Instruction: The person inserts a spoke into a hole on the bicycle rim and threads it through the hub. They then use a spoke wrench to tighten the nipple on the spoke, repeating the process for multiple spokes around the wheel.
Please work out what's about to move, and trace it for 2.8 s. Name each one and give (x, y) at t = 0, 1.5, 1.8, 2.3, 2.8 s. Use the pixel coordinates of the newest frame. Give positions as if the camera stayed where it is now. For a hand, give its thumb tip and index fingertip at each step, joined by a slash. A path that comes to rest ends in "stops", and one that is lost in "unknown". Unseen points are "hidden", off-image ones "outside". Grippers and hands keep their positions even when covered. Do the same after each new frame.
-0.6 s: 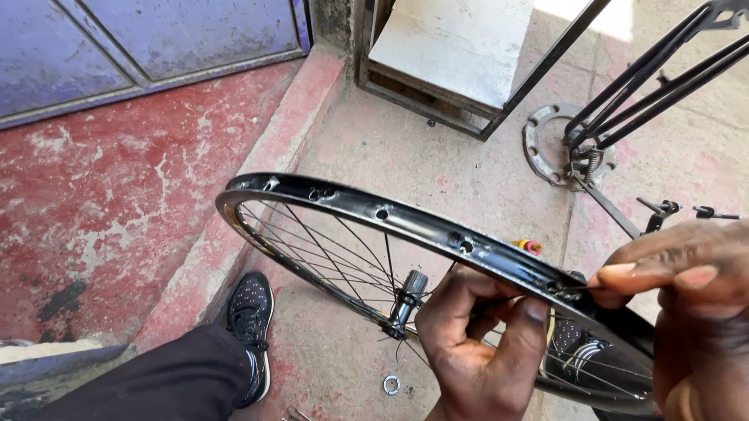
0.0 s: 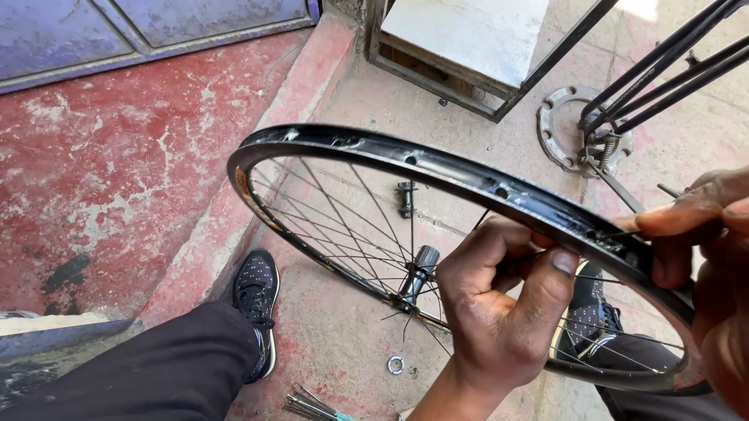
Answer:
black bicycle wheel: (439, 267) (445, 247) (452, 291) (443, 334) (436, 332)
thin black spoke: (628, 233) hidden outside (662, 73) (612, 110)
left hand: (563, 253)/(553, 252) (663, 184)/(651, 130) outside/(743, 99) (581, 181)/(515, 187) (548, 197)/(525, 215)
right hand: (726, 208)/(687, 219) (726, 108)/(696, 135) (689, 99)/(690, 115) (619, 108)/(584, 121) (627, 123)/(560, 181)

